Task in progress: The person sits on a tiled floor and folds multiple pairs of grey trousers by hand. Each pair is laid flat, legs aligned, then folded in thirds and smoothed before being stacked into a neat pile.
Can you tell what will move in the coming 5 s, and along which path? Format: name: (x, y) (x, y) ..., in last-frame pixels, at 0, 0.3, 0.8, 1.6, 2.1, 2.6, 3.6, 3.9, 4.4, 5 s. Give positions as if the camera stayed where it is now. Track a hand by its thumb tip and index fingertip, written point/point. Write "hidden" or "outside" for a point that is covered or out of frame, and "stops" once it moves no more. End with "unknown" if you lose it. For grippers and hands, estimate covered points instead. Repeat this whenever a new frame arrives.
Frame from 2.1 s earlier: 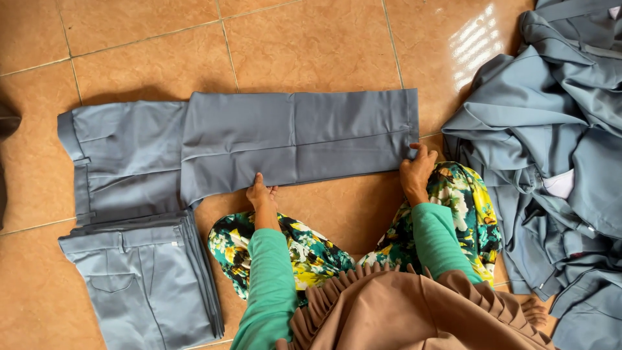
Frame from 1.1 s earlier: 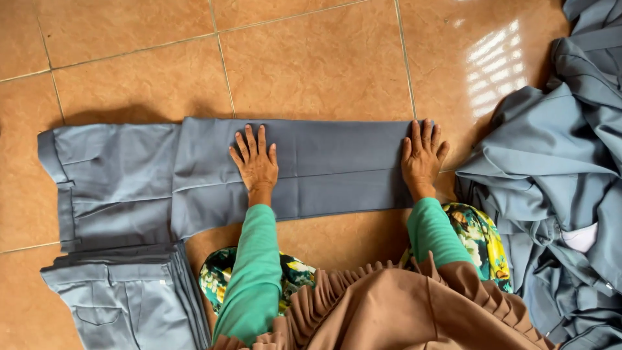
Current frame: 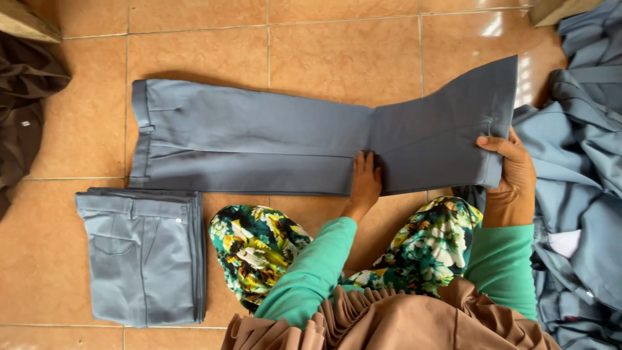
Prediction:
grey trousers: (321, 144) (328, 144) (304, 143) (299, 143) (303, 144) (301, 146) (329, 147) (341, 145) (352, 148) (346, 151)
left hand: (377, 169)/(370, 152) (410, 171)/(411, 162) (306, 157)/(299, 150) (340, 145)/(334, 125) (318, 161)/(307, 144) (313, 189)/(308, 168) (369, 209)/(369, 215) (373, 217)/(375, 219) (302, 170)/(299, 159) (320, 172)/(312, 154)
right hand: (479, 141)/(486, 120) (431, 130)/(445, 98) (350, 149)/(359, 137) (373, 145)/(381, 124) (421, 142)/(437, 126) (403, 180)/(423, 164) (338, 190)/(344, 165) (368, 196)/(361, 172) (377, 195)/(376, 170) (322, 179)/(323, 161)

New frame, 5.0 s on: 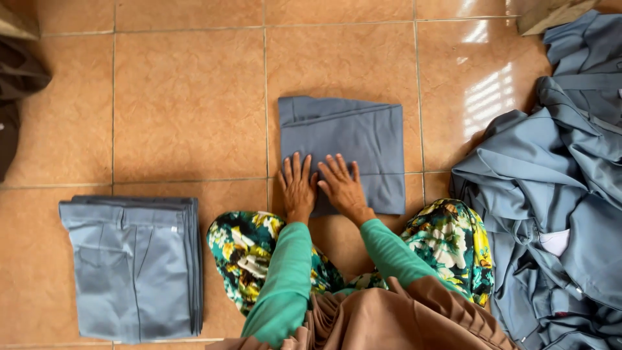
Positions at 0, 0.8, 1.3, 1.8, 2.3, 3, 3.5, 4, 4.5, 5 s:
grey trousers: (342, 154) (335, 159) (336, 158) (338, 151) (343, 173) (347, 163) (346, 162) (329, 178) (215, 206) (141, 268)
left hand: (316, 174)/(308, 156) (305, 175)/(302, 157) (304, 176)/(302, 158) (303, 185)/(274, 169) (324, 204)/(312, 200) (358, 204)/(359, 221) (351, 211)/(332, 217) (323, 225)/(314, 224) (185, 271)/(182, 255) (154, 333)/(140, 332)
right hand: (318, 182)/(319, 163) (365, 125)/(371, 106) (360, 184)/(366, 164) (357, 195)/(371, 169) (375, 222)/(376, 186) (370, 206)/(375, 207) (365, 190)/(368, 192) (378, 154)/(382, 160) (227, 146)/(229, 131) (169, 237)/(180, 215)

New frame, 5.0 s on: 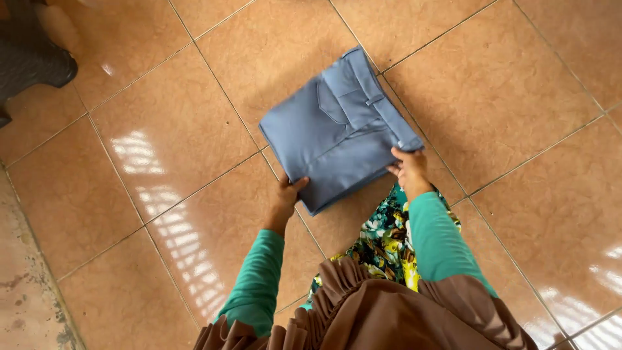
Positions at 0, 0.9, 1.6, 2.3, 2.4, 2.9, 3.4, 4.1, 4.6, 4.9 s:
left hand: (310, 176)/(295, 162) (305, 186)/(278, 173) (373, 156)/(368, 134) (392, 155)/(388, 133) (407, 155)/(405, 133) (438, 168)/(441, 145) (498, 215)/(510, 194) (551, 277)/(568, 259) outside outside
right hand: (392, 141)/(406, 137) (395, 163)/(406, 154) (382, 157)/(382, 135) (396, 159)/(407, 137) (410, 160)/(425, 140) (441, 173)/(460, 158) (495, 220)/(521, 210) (554, 281)/(580, 279) outside outside

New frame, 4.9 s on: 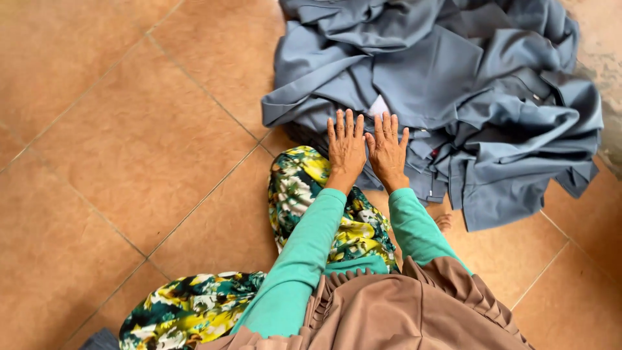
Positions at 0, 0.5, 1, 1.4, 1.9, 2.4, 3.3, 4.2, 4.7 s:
grey trousers: (379, 29) (379, 29) (380, 36) (376, 84) (362, 112) (341, 98) (321, 101) (301, 109) (290, 124)
left hand: (364, 138)/(361, 115) (372, 119)/(369, 98) (344, 86)/(341, 81) (360, 99)/(332, 88) (311, 134)/(305, 123) (299, 82)/(297, 69) (277, 71)/(277, 73) (240, 108)/(231, 83) (240, 107)/(226, 79)
right hand: (365, 135)/(376, 115) (394, 63)/(414, 49) (382, 95)/(395, 83) (392, 182)/(399, 172) (409, 155)/(403, 167) (367, 76)/(386, 50) (341, 23)/(350, 12) (272, 32)/(260, 37) (245, 104)/(248, 94)

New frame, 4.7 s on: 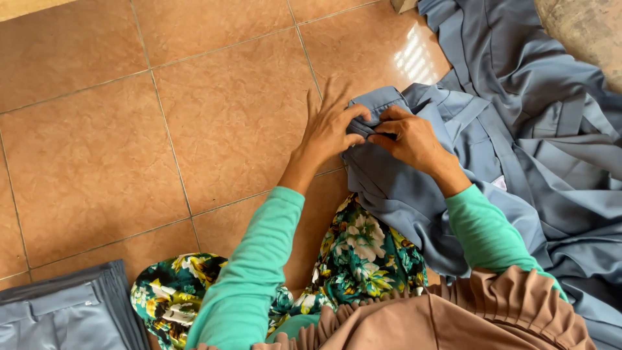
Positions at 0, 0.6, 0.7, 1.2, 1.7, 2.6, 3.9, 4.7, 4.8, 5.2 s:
grey trousers: (403, 180) (359, 163) (348, 164) (300, 114) (255, 161) (228, 172) (128, 194) (104, 206) (105, 206) (112, 203)
left hand: (363, 140)/(369, 112) (262, 113)/(258, 95) (244, 120)/(240, 104) (168, 131)/(178, 123) (157, 223)/(159, 227) (203, 199)/(217, 205) (82, 247)/(110, 250) (122, 221)/(143, 205) (123, 222)/(144, 206) (110, 233)/(132, 215)
right hand: (370, 141)/(376, 133) (380, 156)/(395, 151) (377, 148)/(392, 144) (361, 100)/(367, 108) (270, 197)/(272, 200) (294, 187)/(294, 187) (220, 202)/(219, 201) (228, 224)/(205, 213) (230, 235)/(211, 216) (199, 229)/(199, 223)

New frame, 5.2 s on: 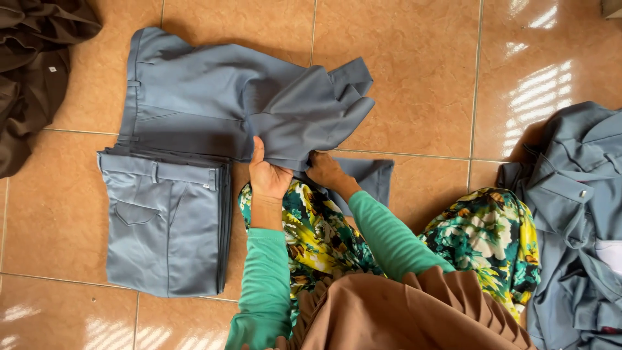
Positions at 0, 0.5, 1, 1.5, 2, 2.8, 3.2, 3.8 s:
grey trousers: (255, 109) (268, 112) (296, 116) (294, 115) (292, 115) (295, 120) (293, 121) (290, 115)
left hand: (254, 137)/(275, 128) (248, 126)/(268, 118) (267, 124)/(283, 121) (264, 130)/(280, 125) (255, 116)/(273, 114) (263, 157)/(270, 166) (310, 150)/(282, 146) (333, 89)/(332, 74)
right hand: (308, 166)/(307, 160) (389, 129)/(389, 134) (435, 154)/(452, 138) (434, 167)/(438, 154) (424, 159)/(422, 147) (465, 174)/(447, 166) (467, 160)/(472, 144) (461, 133)/(482, 120)

